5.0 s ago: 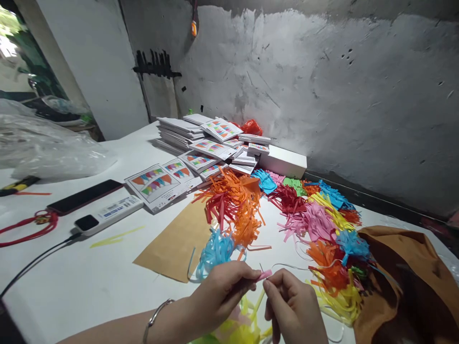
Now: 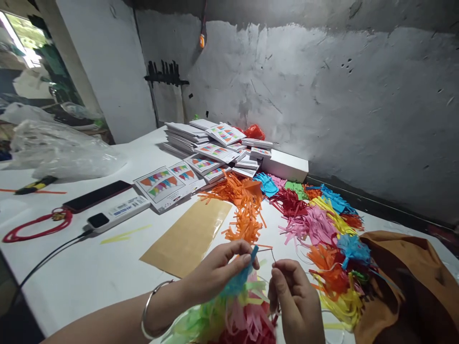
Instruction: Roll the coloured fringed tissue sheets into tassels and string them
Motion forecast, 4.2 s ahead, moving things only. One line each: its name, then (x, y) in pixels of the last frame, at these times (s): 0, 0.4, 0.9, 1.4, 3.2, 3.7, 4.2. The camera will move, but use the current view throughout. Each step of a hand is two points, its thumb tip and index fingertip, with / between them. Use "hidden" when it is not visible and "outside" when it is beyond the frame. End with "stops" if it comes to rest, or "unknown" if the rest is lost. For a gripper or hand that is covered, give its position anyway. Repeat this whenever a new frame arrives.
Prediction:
blue tissue tassel: (238, 277) (238, 280) (237, 282) (245, 275) (245, 331) stops
orange tissue tassel: (245, 225) (245, 225) (245, 225) (245, 225) (231, 306) (237, 300) (237, 288)
threading needle: (273, 256) (261, 265) (261, 267) (256, 264) hidden hidden hidden
left hand: (255, 259)/(256, 268) (253, 257)/(254, 266) (254, 260)/(254, 268) (257, 273)/(256, 282) (251, 282)/(253, 276) (253, 275)/(249, 276) (248, 281)/(250, 283)
right hand: (273, 270)/(268, 272) (265, 278)/(258, 287) (265, 279)/(258, 290) (259, 279)/(255, 291) unknown

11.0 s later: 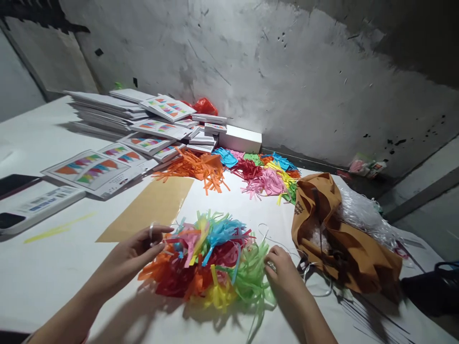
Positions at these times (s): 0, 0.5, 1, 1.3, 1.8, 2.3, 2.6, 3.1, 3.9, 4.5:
multicoloured tassel garland on white string: (212, 263) (211, 258) (201, 270) (208, 257) (216, 255) (215, 263) (217, 263) (217, 258) (223, 243) (220, 263)
left hand: (170, 241)/(170, 231) (167, 242)/(166, 248) (172, 227)/(172, 234) (174, 222)/(174, 230) (185, 208)/(183, 217) (204, 207)/(201, 214) (206, 210)/(203, 218) (194, 209)/(192, 218) (239, 260)/(236, 274) (207, 264)/(219, 255)
right hand: (269, 268)/(264, 266) (288, 264)/(282, 255) (301, 235)/(300, 240) (316, 228)/(314, 230) (323, 226)/(321, 227) unknown

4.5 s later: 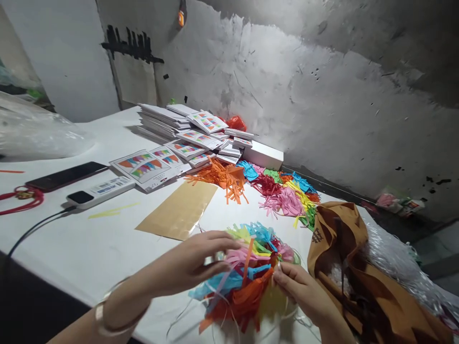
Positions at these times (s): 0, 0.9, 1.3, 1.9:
multicoloured tassel garland on white string: (244, 274) (233, 263) (196, 210) (234, 289)
left hand: (236, 272)/(246, 266) (249, 208)/(241, 215) (215, 173)/(211, 180) (260, 250)/(259, 249)
right hand: (273, 271)/(275, 287) (394, 270)/(383, 293) unknown

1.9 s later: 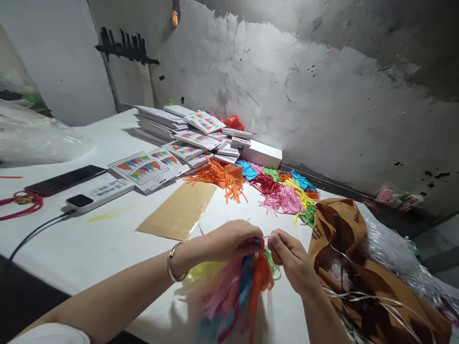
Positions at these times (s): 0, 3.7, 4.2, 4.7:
multicoloured tassel garland on white string: (233, 287) (237, 268) (240, 241) (249, 302)
right hand: (274, 234)/(274, 255) (263, 265)/(264, 275) (266, 274)/(267, 280) (266, 280)/(266, 290)

